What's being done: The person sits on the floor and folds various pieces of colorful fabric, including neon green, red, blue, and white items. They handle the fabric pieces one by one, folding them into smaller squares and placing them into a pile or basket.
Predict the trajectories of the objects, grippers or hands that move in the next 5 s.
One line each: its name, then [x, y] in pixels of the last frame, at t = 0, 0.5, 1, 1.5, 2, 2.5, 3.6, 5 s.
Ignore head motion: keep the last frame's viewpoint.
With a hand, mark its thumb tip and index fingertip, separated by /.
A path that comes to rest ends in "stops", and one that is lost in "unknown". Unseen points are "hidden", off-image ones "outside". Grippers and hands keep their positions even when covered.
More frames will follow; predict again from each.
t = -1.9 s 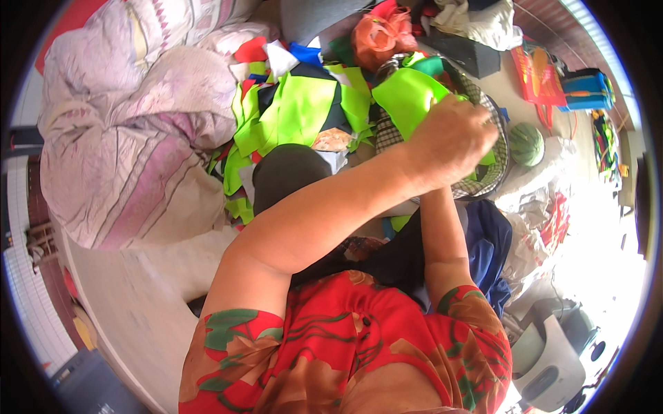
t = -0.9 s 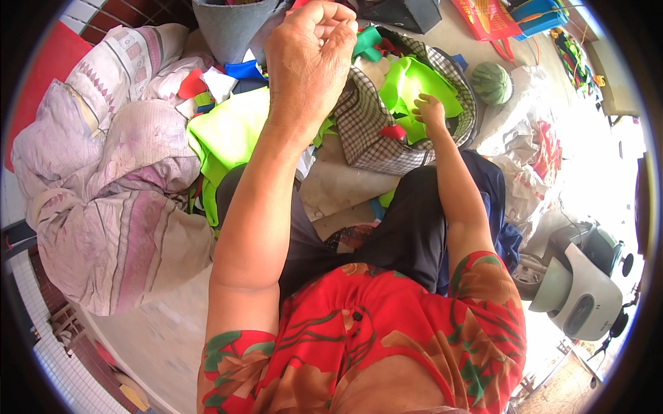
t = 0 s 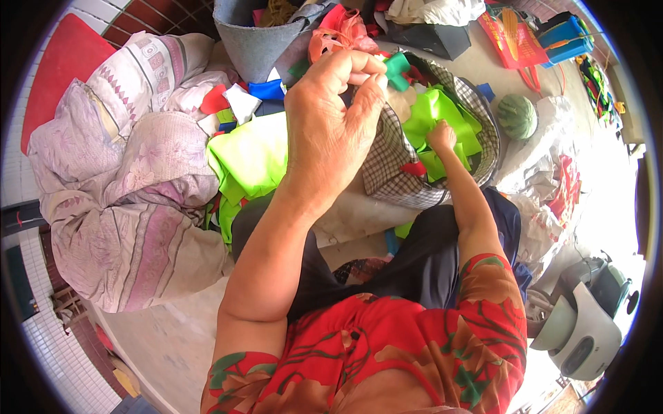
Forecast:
bunch of neon green fabric pieces: [439, 119] [441, 123] [441, 134] [456, 133] [445, 281] [370, 293] [341, 197] [345, 223]
small pointed neon green scrap: hidden hidden hidden hidden hidden [394, 235] [382, 184] [351, 205]
left hand: [383, 81]/[379, 70] [393, 78]/[389, 69] [388, 81]/[387, 72] [388, 83]/[386, 74] [413, 129]/[396, 98] [400, 117]/[400, 98] [384, 87]/[375, 45] [372, 86]/[371, 64]
right hand: [431, 131]/[437, 127] [468, 117]/[472, 114] [473, 121]/[473, 120] [491, 116]/[483, 109] [473, 116]/[467, 85] [438, 118]/[420, 83] [442, 106]/[441, 95] [456, 109]/[464, 94]

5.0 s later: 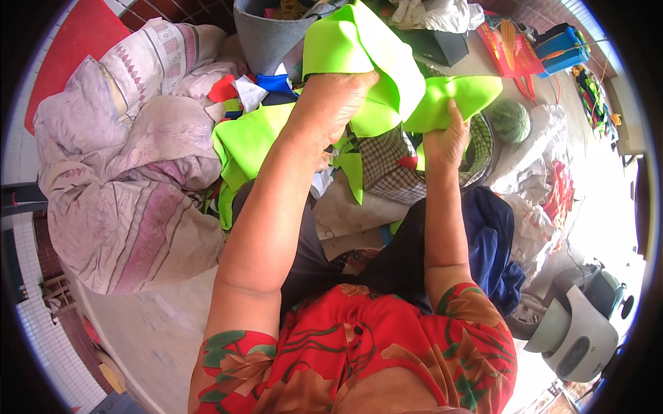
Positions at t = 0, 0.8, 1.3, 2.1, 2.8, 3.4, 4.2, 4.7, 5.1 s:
bunch of neon green fabric pieces: [381, 75] [407, 89] [408, 83] [418, 91] [423, 103] [423, 94] [283, 97] [256, 138] [256, 138]
left hand: [378, 70]/[377, 53] [394, 76]/[391, 54] [381, 69]/[380, 49] [393, 107]/[400, 78] [394, 96]/[385, 80] [389, 79]/[383, 69] [369, 34]/[353, 13] [360, 41]/[350, 23] [374, 42]/[372, 33]
right hand: [452, 102]/[459, 89] [441, 99]/[437, 83] [446, 100]/[434, 84] [450, 109]/[414, 84] [440, 106]/[418, 86] [433, 104]/[427, 87] [301, 116]/[305, 98] [397, 126]/[400, 114] [437, 152]/[441, 143]

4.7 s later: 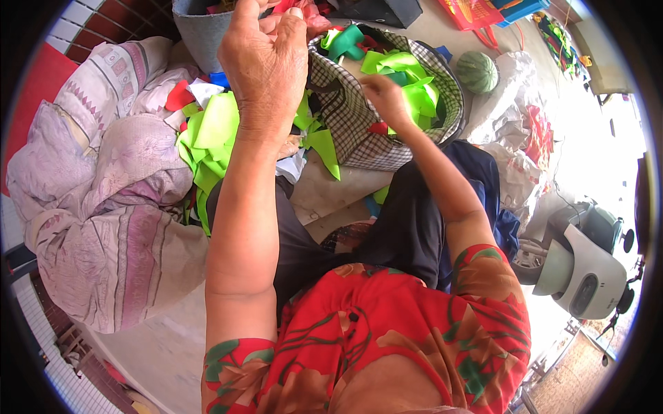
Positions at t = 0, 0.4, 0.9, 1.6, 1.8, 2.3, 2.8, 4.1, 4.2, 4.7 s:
neon green fabric scrap: [421, 99] [407, 105] [443, 96] [455, 118] [421, 110] hidden hidden hidden hidden hidden
bunch of dark green, navy and neon fabric: [397, 78] [397, 78] [397, 78] [397, 78] [397, 78] [389, 91] [406, 85] [351, 80] [335, 81] [342, 94]
left hand: [301, 13]/outside [316, 11]/[313, 3] [313, 11]/[317, 6] [318, 4]/[318, 4] [332, 8]/[330, 6] [338, 7]/[334, 8] [364, 57]/[353, 47] [357, 37]/[352, 34] [322, 23]/[316, 21] [267, 18]/[256, 15]
right hand: [360, 95]/[361, 83] [406, 114]/[409, 104] [460, 98]/[457, 96] [474, 108]/[471, 107] [438, 93]/[444, 91] [391, 108]/[401, 96] [425, 89]/[427, 76] [352, 127]/[365, 107] [358, 131]/[362, 121] [429, 124]/[422, 107]

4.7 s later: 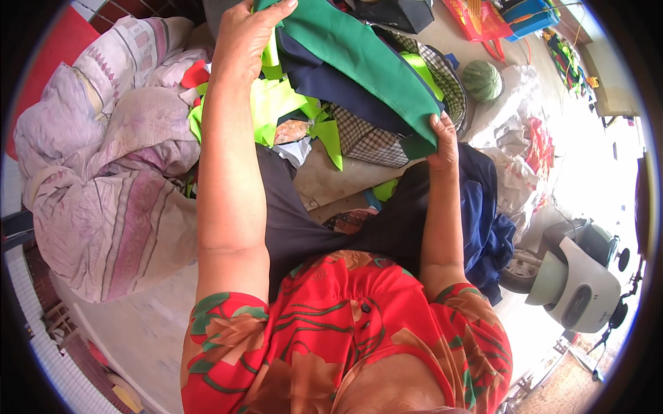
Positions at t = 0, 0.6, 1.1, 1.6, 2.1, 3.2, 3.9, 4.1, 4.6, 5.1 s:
bunch of dark green, navy and neon fabric: [354, 70] [370, 70] [383, 80] [402, 76] [369, 71] [200, 67] [201, 102] stops
long neon green fabric strip: [423, 72] [423, 72] [423, 72] [423, 72] [423, 72] [423, 72] [423, 72] [412, 60] [458, 51] [438, 95]
left hand: [294, 3]/[283, 1] [317, 16]/[317, 16] [366, 38]/[365, 37] [398, 85]/[404, 69] [348, 54]/[363, 28] [185, 54]/[182, 39] [263, 21]/[248, 10] [278, 20]/[266, 8] [306, 19]/[294, 8] [387, 81]/[382, 52]
right hand: [432, 116]/[426, 101] [440, 114]/[437, 103] [428, 113]/[424, 95] [376, 109]/[392, 82] [327, 146]/[337, 105] [436, 119]/[434, 114] [418, 107]/[442, 90] [419, 107]/[429, 96] [484, 94]/[478, 88] [444, 89]/[438, 62]

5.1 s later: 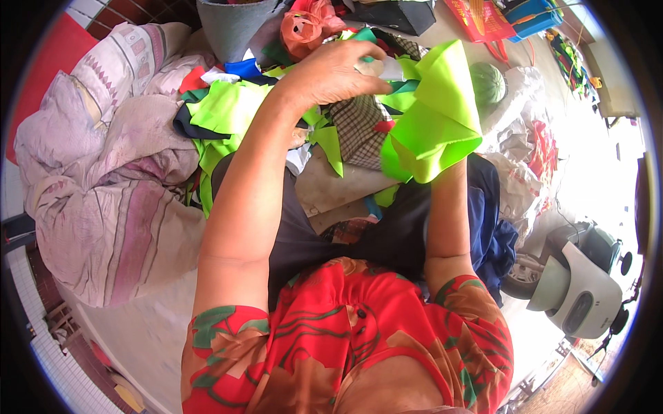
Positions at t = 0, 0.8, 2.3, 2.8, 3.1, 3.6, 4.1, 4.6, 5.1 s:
long neon green fabric strip: [437, 112] [377, 110] [351, 75] [355, 68] [375, 56] [332, 40] [320, 63] [318, 78] [398, 117]
neon green fabric piece: hidden hidden [347, 186] [386, 170] [402, 163] [404, 162] [411, 160] [413, 163] [395, 167]
left hand: [386, 90]/[381, 59] [393, 47]/[404, 54] [350, 15]/outside [341, 22]/outside [325, 20]/outside [265, 6]/outside [210, 6]/outside [216, 12]/outside [393, 131]/[391, 108]
right hand: [445, 97]/[440, 68] [421, 80]/[410, 70] [333, 152]/[333, 143] [377, 134]/[384, 128] [404, 124]/[409, 124] [411, 128]/[417, 125] [418, 122]/[415, 126] [423, 117]/[412, 114] [410, 114]/[398, 104]

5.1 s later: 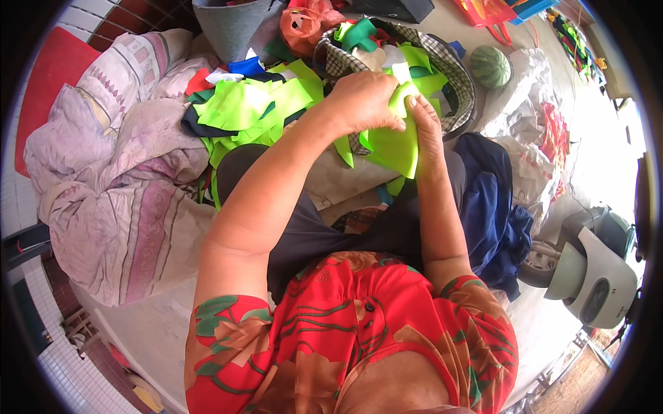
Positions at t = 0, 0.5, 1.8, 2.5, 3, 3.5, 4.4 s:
long neon green fabric strip: [399, 101] [256, 61] [244, 102] [244, 102] [244, 102] hidden hidden
neon green fabric piece: [394, 147] [414, 123] [389, 110] [381, 103] [390, 95] [238, 93] [238, 93]
left hand: [395, 115]/[391, 93] [272, 69]/[257, 48] [398, 73]/[378, 52] [385, 65]/[369, 73] [377, 60]/[360, 62] [335, 24]/[325, 27] [348, 39]/[341, 39]
right hand: [411, 98]/[399, 89] [434, 96]/[434, 84] [425, 94]/[404, 78] [404, 105]/[393, 82] [365, 86]/[366, 81] [331, 97]/[327, 91] [408, 79]/[416, 77]

